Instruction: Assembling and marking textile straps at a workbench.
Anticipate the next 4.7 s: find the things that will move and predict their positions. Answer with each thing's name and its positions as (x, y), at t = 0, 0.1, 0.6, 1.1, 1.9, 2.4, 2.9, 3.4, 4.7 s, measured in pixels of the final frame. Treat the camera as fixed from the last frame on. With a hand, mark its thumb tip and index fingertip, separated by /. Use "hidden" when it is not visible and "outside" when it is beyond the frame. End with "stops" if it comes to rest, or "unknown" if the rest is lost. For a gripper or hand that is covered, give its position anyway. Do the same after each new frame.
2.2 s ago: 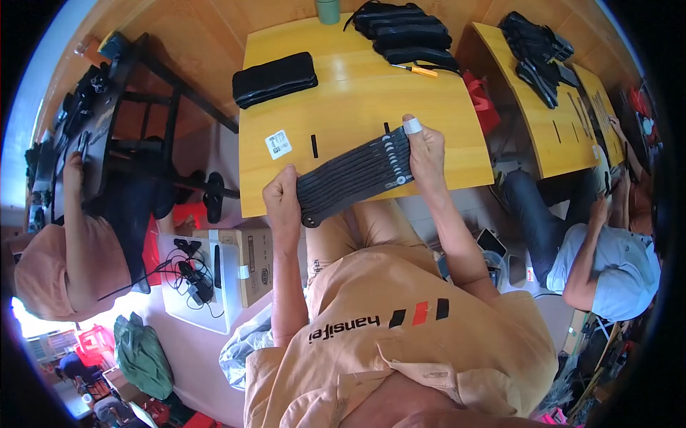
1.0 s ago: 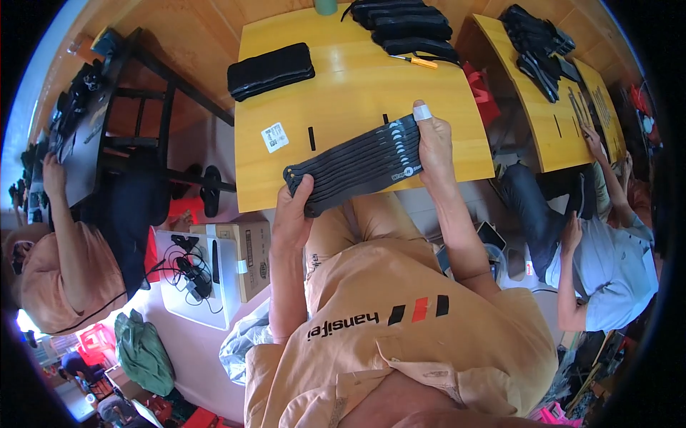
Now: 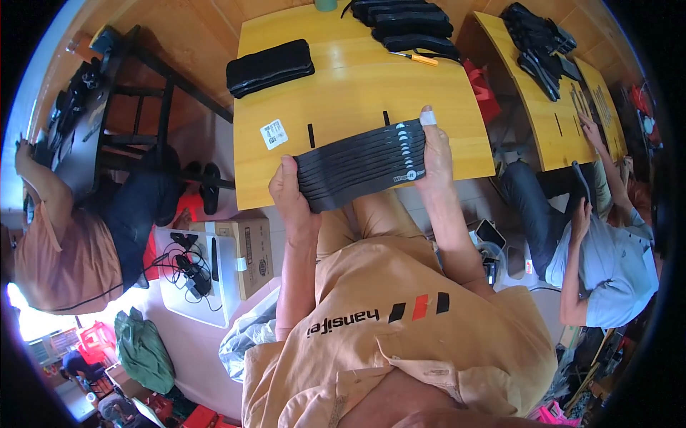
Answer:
fanned set of gray straps: (360, 165) (361, 165) (356, 165) (353, 178) (361, 139) (360, 150) (351, 132) (293, 93) (267, 61)
left hand: (286, 157)/(307, 150) (283, 157)/(303, 149) (274, 153)/(293, 156) (316, 125)/(310, 135) (330, 174)/(338, 174) (318, 177)/(325, 182) (302, 158)/(310, 151) (244, 108)/(247, 107) (224, 63)/(218, 65)
right hand: (428, 108)/(411, 125) (429, 107)/(413, 125) (438, 109)/(416, 124) (329, 148)/(310, 131) (404, 76)/(386, 79) (400, 87)/(388, 105) (417, 88)/(395, 110) (347, 68)/(343, 72) (317, 37)/(319, 31)

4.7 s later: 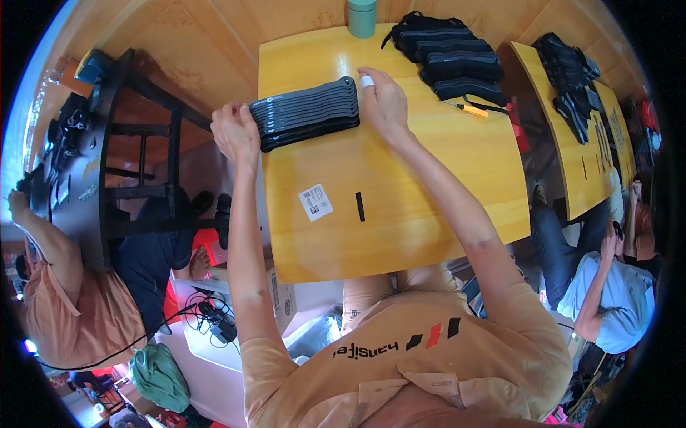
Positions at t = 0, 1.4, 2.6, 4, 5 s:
thick bundle of dark logo straps: (471, 89) (471, 89) (467, 85) (495, 102) (443, 230)
left hand: (245, 105)/(236, 106) (381, 335)/(488, 337) (450, 92)/(445, 51) (456, 74)/(460, 45) (462, 216)/(455, 207)
right hand: (364, 81)/(364, 71) (514, 143)/(511, 132) (500, 90)/(503, 77) (512, 119)/(518, 100) (466, 221)/(475, 192)

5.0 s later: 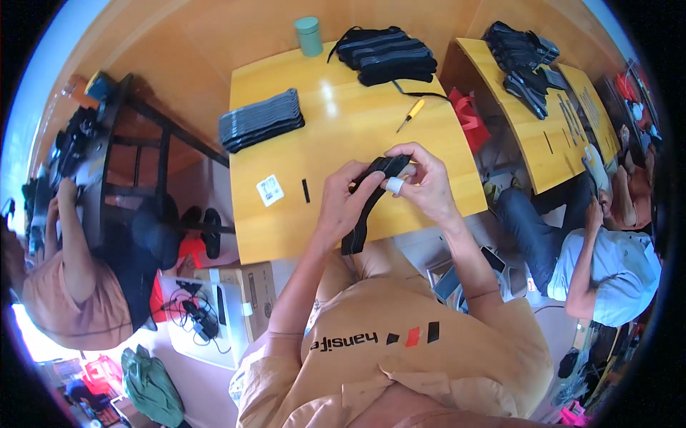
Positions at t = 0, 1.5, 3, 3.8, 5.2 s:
thick bundle of dark logo straps: (368, 195) (260, 268) (292, 234) (286, 215) (249, 225)
yellow-handled screwdriver: (413, 112) (413, 112) (362, 241) (369, 242) (357, 256)
left hand: (378, 176)/(376, 173) (219, 246)/(235, 237) (254, 224)/(266, 198) (304, 232)/(316, 217) (317, 246)/(303, 226)
right hand: (383, 181)/(388, 155) (446, 124)/(446, 111) (343, 260)/(329, 237) (373, 246)/(357, 233) (368, 261)/(341, 242)

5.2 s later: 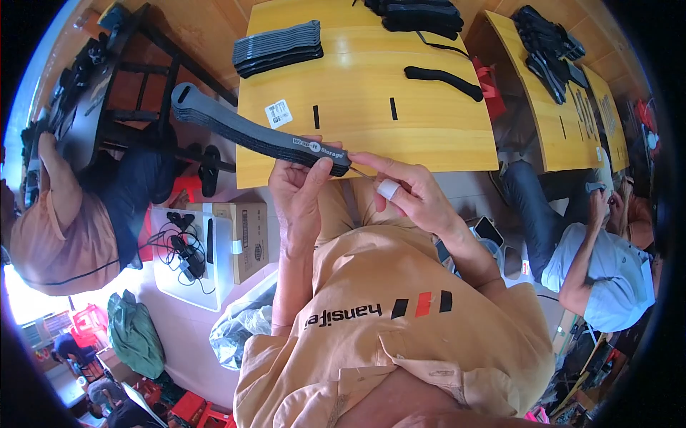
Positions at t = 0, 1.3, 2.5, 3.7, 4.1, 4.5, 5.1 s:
thick bundle of dark logo straps: (255, 135) (257, 148) (267, 136) (270, 131) (268, 147) (266, 132) (277, 129)
yellow-handled screwdriver: (370, 178) hidden hidden (404, 213) (400, 208) (396, 204) hidden
left hand: (328, 159)/(315, 138) (337, 161)/(323, 142) (337, 157)/(342, 153) (333, 159)/(341, 159) (339, 160)/(342, 155) (329, 158)/(337, 161) (339, 151)/(343, 156)
right hand: (381, 185)/(355, 158) (380, 177)/(356, 149) (382, 176)/(358, 146) (379, 189)/(346, 154) (382, 175)/(353, 139) (370, 182)/(342, 156) (373, 174)/(349, 143)

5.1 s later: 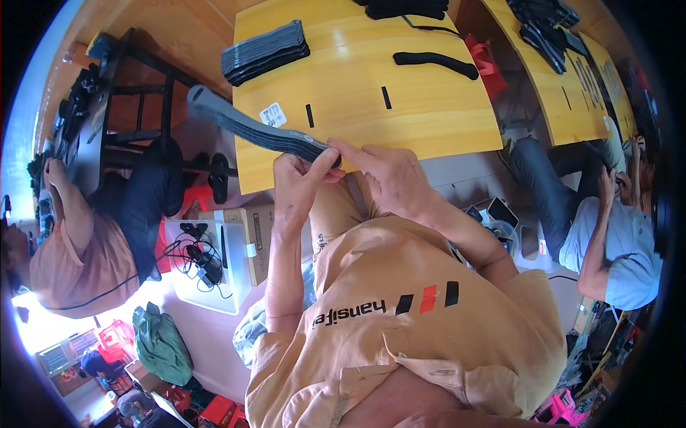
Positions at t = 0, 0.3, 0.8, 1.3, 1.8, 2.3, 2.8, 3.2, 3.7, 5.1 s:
thick bundle of dark logo straps: (266, 135) (269, 127) (279, 128) (282, 128) (287, 129) (291, 131) (332, 133) (353, 139) (354, 144) (344, 174)
yellow-handled screwdriver: hidden hidden hidden (358, 172) (397, 205) (397, 170) (403, 191) (409, 212) (401, 170) (517, 17)
left hand: (329, 149)/(335, 153) (335, 159)/(338, 162) (342, 164)/(342, 168) (342, 163)/(343, 170) (344, 170)/(347, 172) (332, 162)/(337, 170) (351, 166)/(360, 178) (353, 196)/(363, 207) (363, 171)/(373, 158) (324, 232)/(342, 224)
right hand: (367, 168)/(338, 139) (369, 168)/(339, 147) (375, 179)/(343, 152) (369, 179)/(343, 156) (371, 181)/(345, 161) (374, 174)/(365, 161) (366, 180)/(369, 189) (399, 149)/(407, 171) (391, 180)/(395, 182) outside

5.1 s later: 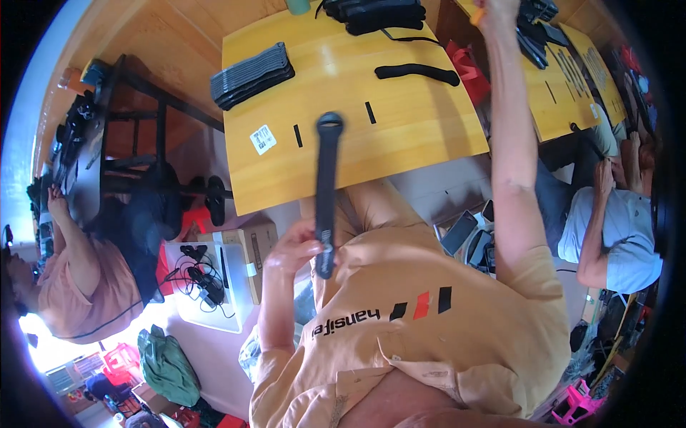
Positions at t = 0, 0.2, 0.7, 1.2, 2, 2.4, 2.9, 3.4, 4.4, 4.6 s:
thick bundle of dark logo straps: (326, 193) (257, 188) (262, 169) (250, 157) stops
yellow-handled screwdriver: (478, 15) (472, 27) (452, 69) (417, 133) (416, 147) (383, 107) (384, 96) (379, 96) stops
single dark logo strap: hidden hidden (404, 83) (372, 147) (338, 155) (318, 121) (324, 111) (323, 116) stops
left hand: (313, 248)/(331, 240) (274, 219)/(285, 212) (273, 186)/(260, 180) (344, 146)/(347, 125) (307, 168)/(307, 169) (286, 129)/(288, 132) (288, 118)/(287, 121) (287, 126)/(285, 129) stops
right hand: outside outside (437, 61)/(436, 55) (396, 141)/(385, 138) (389, 139)/(389, 138) (363, 104)/(363, 105) stops

